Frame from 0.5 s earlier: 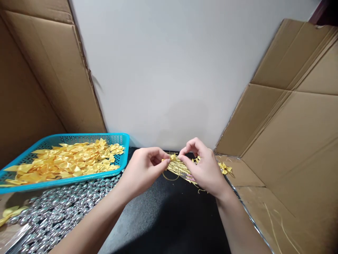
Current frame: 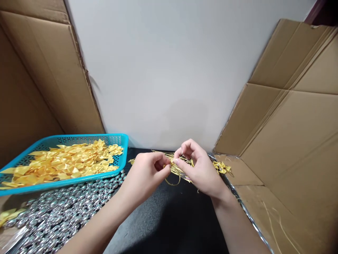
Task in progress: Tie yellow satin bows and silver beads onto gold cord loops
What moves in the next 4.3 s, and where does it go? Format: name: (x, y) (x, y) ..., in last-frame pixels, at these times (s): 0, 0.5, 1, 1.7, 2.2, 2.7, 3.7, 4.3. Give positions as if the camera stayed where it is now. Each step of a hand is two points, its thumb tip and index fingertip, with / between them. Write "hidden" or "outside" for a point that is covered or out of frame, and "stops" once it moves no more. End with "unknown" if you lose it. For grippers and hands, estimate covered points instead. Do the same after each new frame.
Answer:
yellow satin bow with gold cord loop and bead: (172, 162) (170, 166) (174, 154) (177, 154) (178, 158) (177, 168) (174, 161) (173, 159)
left hand: (170, 167)/(168, 175) (169, 172)/(168, 180) (173, 156)/(171, 160) (175, 156)/(173, 159) (176, 159)/(174, 164) (178, 165)/(178, 170) (179, 161)/(167, 153) (179, 159)/(169, 157)
right hand: (175, 159)/(184, 157) (179, 156)/(182, 159) (181, 163)/(179, 164) (186, 164)/(178, 170) (191, 165)/(184, 169) (174, 160)/(176, 163) (175, 151)/(175, 153) (177, 149)/(177, 150)

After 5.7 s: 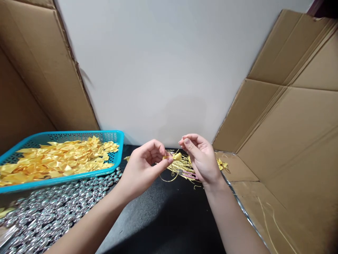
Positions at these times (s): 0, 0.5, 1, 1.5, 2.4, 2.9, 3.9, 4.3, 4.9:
yellow satin bow with gold cord loop and bead: (174, 157) (174, 160) (182, 170) (190, 183) (183, 172) (184, 175) (189, 180) (176, 197) (172, 209)
left hand: (173, 158)/(163, 157) (175, 161)/(165, 162) (183, 170)/(171, 171) (190, 182)/(177, 179) (184, 171)/(172, 170) (184, 174)/(172, 173) (188, 179)/(175, 180) (179, 197)/(177, 196) (173, 219)/(177, 216)
right hand: (183, 139)/(183, 140) (183, 139)/(184, 140) (185, 137)/(186, 138) (184, 136)/(185, 138) (178, 148)/(175, 141) (184, 137)/(183, 140) (182, 137)/(182, 139) (170, 162)/(169, 163) (164, 175)/(164, 178)

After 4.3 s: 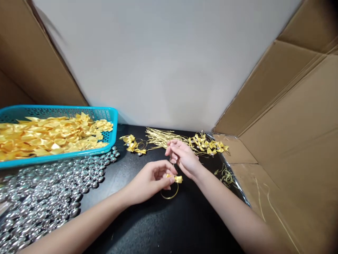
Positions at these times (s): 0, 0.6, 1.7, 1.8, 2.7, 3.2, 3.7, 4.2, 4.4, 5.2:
yellow satin bow with gold cord loop and bead: (175, 179) (170, 188) (171, 193) (171, 192) (169, 180) (168, 179) (164, 182) (164, 189) stops
left hand: (178, 179)/(176, 177) (172, 197)/(176, 194) (173, 196)/(174, 202) (173, 195)/(174, 201) (172, 190)/(168, 189) (172, 188)/(172, 191) (167, 186)/(172, 184) (168, 180)/(173, 183) (166, 177)/(172, 172) (168, 183)/(171, 163)
right hand: (169, 143)/(169, 145) (163, 156)/(162, 159) (166, 153)/(167, 155) (166, 152)/(168, 154) (174, 142)/(175, 147) (176, 152)/(174, 154) (170, 159)/(171, 158) (179, 149)/(179, 148) (189, 157)/(189, 155) (188, 158)/(190, 155)

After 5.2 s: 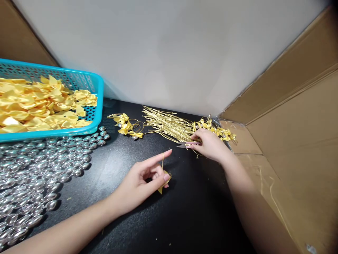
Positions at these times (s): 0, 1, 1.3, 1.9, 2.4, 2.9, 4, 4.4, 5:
yellow satin bow with gold cord loop and bead: (163, 181) (168, 155) (171, 176) (167, 176) (160, 179) (158, 177) (161, 175) (154, 162) (161, 155)
left hand: (169, 176)/(172, 151) (154, 162)/(152, 157) (169, 173)/(166, 159) (168, 170)/(166, 172) (168, 174)/(164, 185) (168, 173)/(164, 184) (165, 173)/(169, 178) (155, 163)/(161, 168) (160, 161)/(162, 158)
right hand: (191, 145)/(193, 142) (180, 140)/(180, 146) (183, 141)/(182, 147) (189, 132)/(190, 135) (191, 128)/(194, 132) (199, 122)/(203, 129) (177, 171)/(179, 176) (193, 176)/(202, 183) (195, 157)/(191, 156)

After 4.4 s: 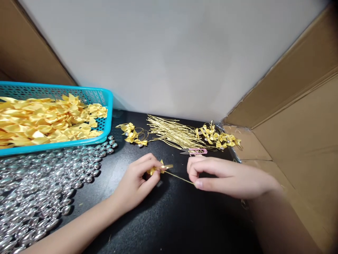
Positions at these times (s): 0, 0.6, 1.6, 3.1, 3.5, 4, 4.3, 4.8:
yellow satin bow with gold cord loop and bead: (157, 169) (164, 162) (168, 189) (159, 228) outside (160, 248) (162, 253) (149, 245)
left hand: (159, 170)/(165, 175) (164, 168)/(166, 165) (165, 172)/(163, 172) (161, 215)/(164, 195) outside/(170, 219) outside/(165, 220) outside/(164, 218) (147, 227)/(150, 208)
right hand: (195, 183)/(204, 190) (195, 164)/(191, 164) (202, 174)/(187, 168) (159, 236)/(162, 223) outside/(165, 237) (164, 237)/(159, 232) (163, 249)/(160, 238) (222, 236)/(204, 204)

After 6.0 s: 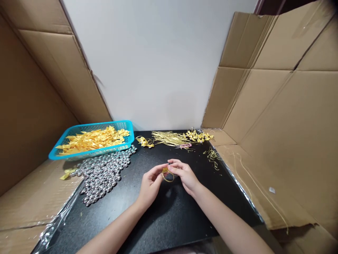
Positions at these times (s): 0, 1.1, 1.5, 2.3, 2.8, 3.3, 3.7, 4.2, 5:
yellow satin bow with gold cord loop and bead: (166, 170) (166, 172) (163, 168) (164, 169) (165, 170) (166, 169) (166, 170) (167, 171) (169, 177)
left hand: (166, 173)/(169, 167) (168, 172)/(167, 167) (164, 169)/(161, 162) (163, 170)/(161, 166) (164, 172)/(164, 169) (163, 172)/(164, 170) (163, 172)/(163, 170) (165, 172)/(163, 171) (171, 175)/(166, 169)
right hand: (168, 168)/(168, 169) (169, 169)/(168, 167) (169, 170)/(170, 174) (163, 173)/(161, 182) (165, 178)/(164, 181) (166, 172)/(164, 179) (171, 167)/(163, 179) (161, 185)/(164, 189) (168, 170)/(166, 167)

